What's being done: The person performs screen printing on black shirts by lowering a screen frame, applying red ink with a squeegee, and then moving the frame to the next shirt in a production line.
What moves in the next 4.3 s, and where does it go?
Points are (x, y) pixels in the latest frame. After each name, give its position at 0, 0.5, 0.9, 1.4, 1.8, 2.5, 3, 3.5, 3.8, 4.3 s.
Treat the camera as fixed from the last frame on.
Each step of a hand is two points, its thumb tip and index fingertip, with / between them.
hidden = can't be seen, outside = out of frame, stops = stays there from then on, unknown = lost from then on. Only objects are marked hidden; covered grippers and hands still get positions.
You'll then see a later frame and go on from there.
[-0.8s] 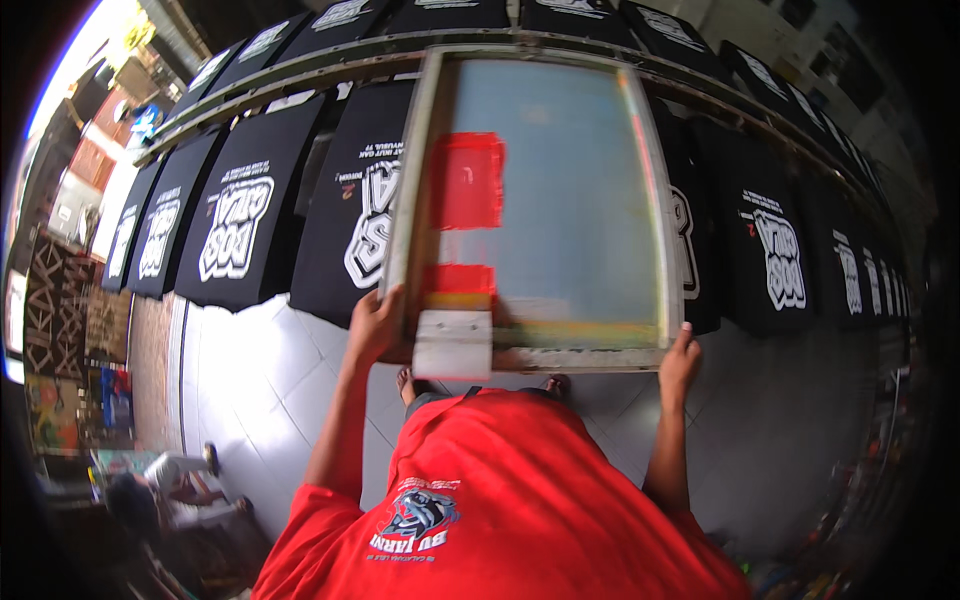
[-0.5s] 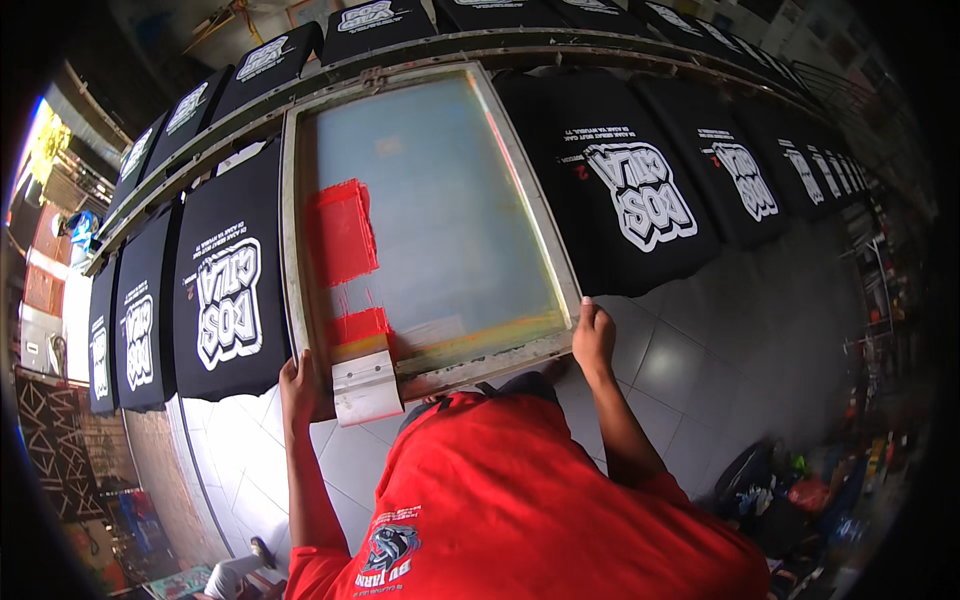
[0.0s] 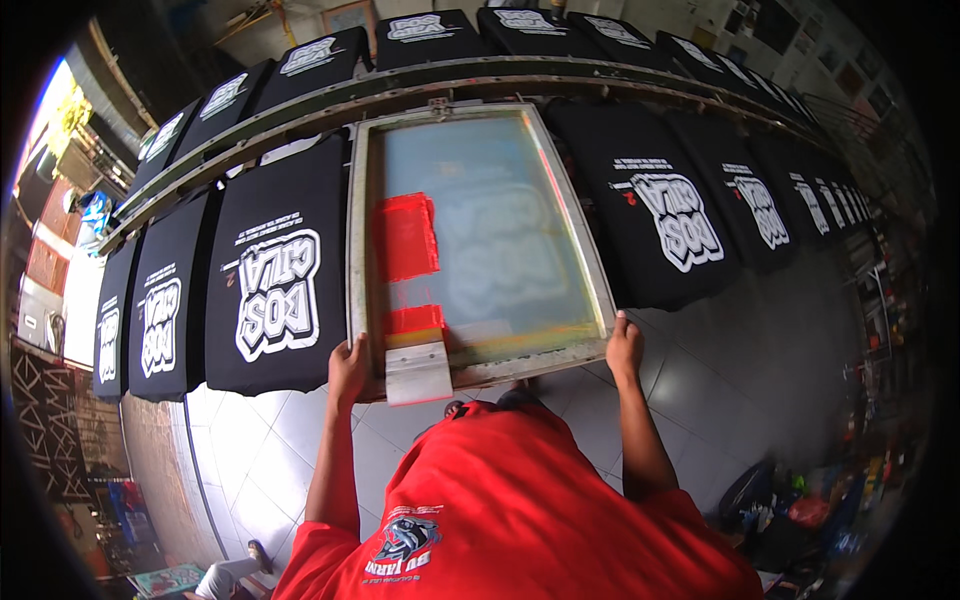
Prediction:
screen printing frame: (473, 240) (477, 231) (476, 231) (475, 231) (464, 233) stops
small squeegee: (418, 372) (418, 372) (418, 372) (433, 364) (422, 326) (403, 193) (409, 224) (411, 256) (417, 262) (401, 199)
left hand: (360, 334)/(365, 351) (380, 328)/(382, 346) (383, 330)/(381, 348) (386, 331)/(380, 353) (395, 327)/(390, 350) (396, 335)/(391, 352) (398, 336)/(393, 357) (398, 334)/(392, 354) (398, 339)/(393, 358) (397, 330)/(391, 354)
right hand: (619, 311)/(614, 329) (634, 294)/(631, 317) (625, 297)/(623, 312) (458, 394)/(450, 354) (446, 334)/(433, 315) (421, 203)/(418, 192) (427, 226)/(425, 216) (434, 260)/(427, 249) (434, 267)/(428, 262) (419, 210)/(418, 190)

